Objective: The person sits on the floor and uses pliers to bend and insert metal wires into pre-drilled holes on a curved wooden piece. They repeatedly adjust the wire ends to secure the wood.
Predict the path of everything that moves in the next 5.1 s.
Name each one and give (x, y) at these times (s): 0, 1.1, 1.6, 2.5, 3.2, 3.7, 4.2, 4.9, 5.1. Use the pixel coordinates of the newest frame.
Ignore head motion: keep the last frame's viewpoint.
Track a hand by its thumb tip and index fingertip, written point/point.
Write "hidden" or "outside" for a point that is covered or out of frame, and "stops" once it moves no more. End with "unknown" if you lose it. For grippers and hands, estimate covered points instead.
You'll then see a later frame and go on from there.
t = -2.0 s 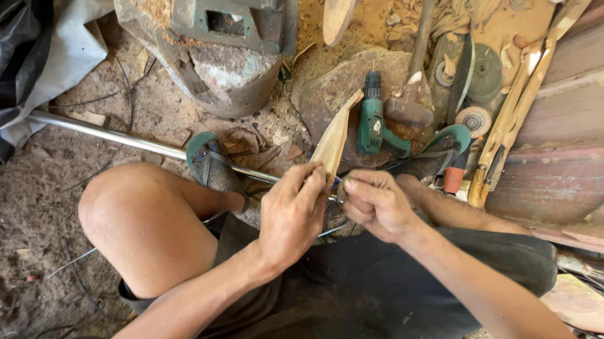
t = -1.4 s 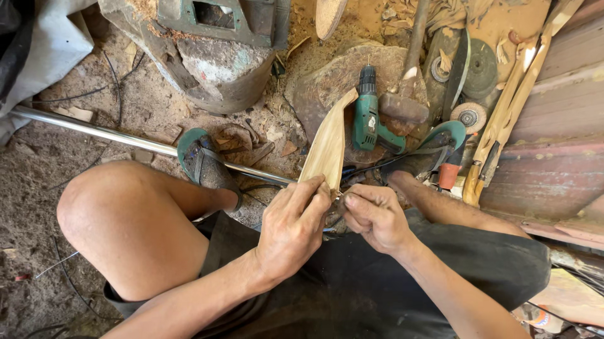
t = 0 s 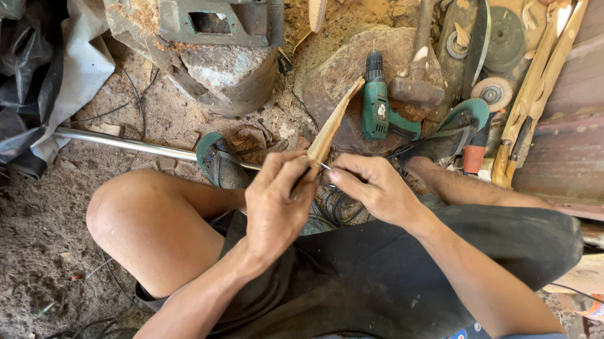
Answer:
curved wooden sheath piece: (321, 146) (321, 150) (318, 156) (336, 118) (344, 134) (348, 139) (345, 137) (337, 127) (331, 131)
blue-handled pliers: (353, 163) (353, 163) (353, 163) (353, 166) (383, 198) (355, 228) (349, 229) (333, 227) (345, 217)
thin metal wire: (326, 167) (343, 188) (328, 170) (329, 133) (357, 137) (359, 151) (364, 165) (323, 161) (303, 152)
left hand: (315, 179)/(310, 159) (330, 199)/(319, 185) (310, 174)/(303, 146) (319, 153)/(326, 157) (334, 168)/(337, 155) (326, 173)/(337, 161) (331, 181)/(335, 169) (324, 177)/(326, 182) (307, 166)/(312, 170)
right hand: (335, 177)/(332, 183) (345, 196)/(339, 190) (406, 130)/(406, 132) (353, 177)/(357, 177) (379, 221)/(378, 210) (367, 224)/(344, 234) (359, 222)/(341, 236) (340, 215)/(335, 232) (355, 215)/(340, 219)

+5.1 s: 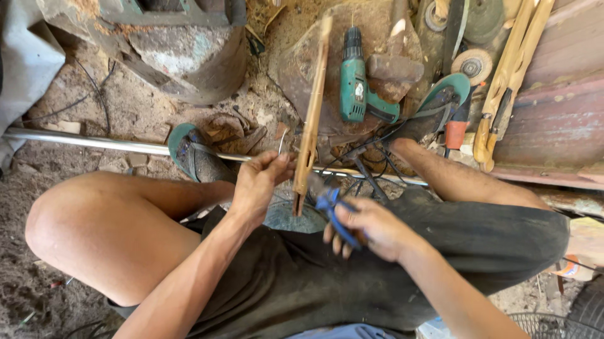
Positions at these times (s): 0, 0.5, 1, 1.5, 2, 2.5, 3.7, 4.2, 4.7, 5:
curved wooden sheath piece: (311, 118) (311, 118) (305, 122) (303, 85) (334, 136) (319, 100) (322, 179) (325, 179) (334, 179) (340, 181)
blue-handled pliers: (332, 205) (341, 166) (345, 190) stops
thin metal wire: (282, 143) (317, 149) (350, 154) (355, 131) (284, 236) (349, 128) (358, 112) (409, 117) (370, 154) (470, 82)
left hand: (287, 158)/(294, 161) (285, 185)/(297, 180) (299, 150)/(285, 138) (289, 123)/(274, 107) (307, 116)/(322, 103) (317, 117)/(309, 116) (336, 157)/(327, 112) (358, 168)/(355, 125) (360, 176)/(357, 131) (360, 178)/(362, 136)
right hand: (340, 205)/(326, 210) (343, 168)/(350, 154) (350, 157)/(352, 158) (359, 138)/(359, 134) (359, 109)/(355, 109) (346, 109)/(335, 102) (365, 128)/(371, 127) (375, 160)/(371, 146) (375, 163)/(373, 170) (385, 169)/(388, 162)

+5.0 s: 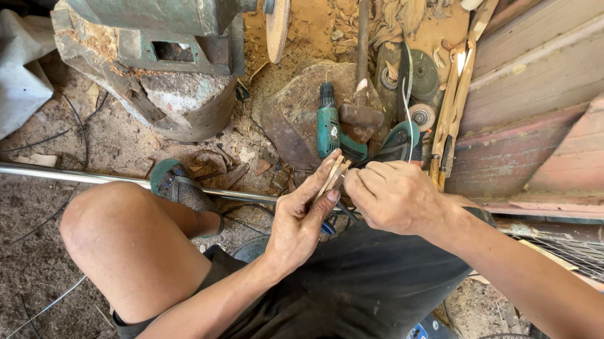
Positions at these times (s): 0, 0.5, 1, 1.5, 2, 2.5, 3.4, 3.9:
curved wooden sheath piece: (323, 188) (331, 194) (316, 235) (312, 232) (306, 228) (334, 186) (247, 164) (249, 163)
blue-handled pliers: (327, 227) (327, 227) (327, 227) (327, 227) (327, 227) (322, 222) (314, 215) (314, 216)
thin metal wire: (410, 122) (410, 118) (415, 166) (410, 161) (409, 169) (334, 103) (248, 116) (261, 149)
left hand: (336, 194)/(337, 161) (342, 201)/(344, 168) (362, 219)/(364, 196) (359, 216)/(360, 193) (357, 213)/(353, 199) (308, 179)/(304, 145) (219, 152)/(261, 153) (224, 149)/(258, 148)
right hand: (355, 186)/(358, 180) (366, 196)/(367, 188) (381, 208)/(390, 207) (378, 204)/(394, 212) (379, 203)/(383, 207) (379, 159)/(381, 153) (320, 224)/(328, 216) (308, 222)/(311, 218)

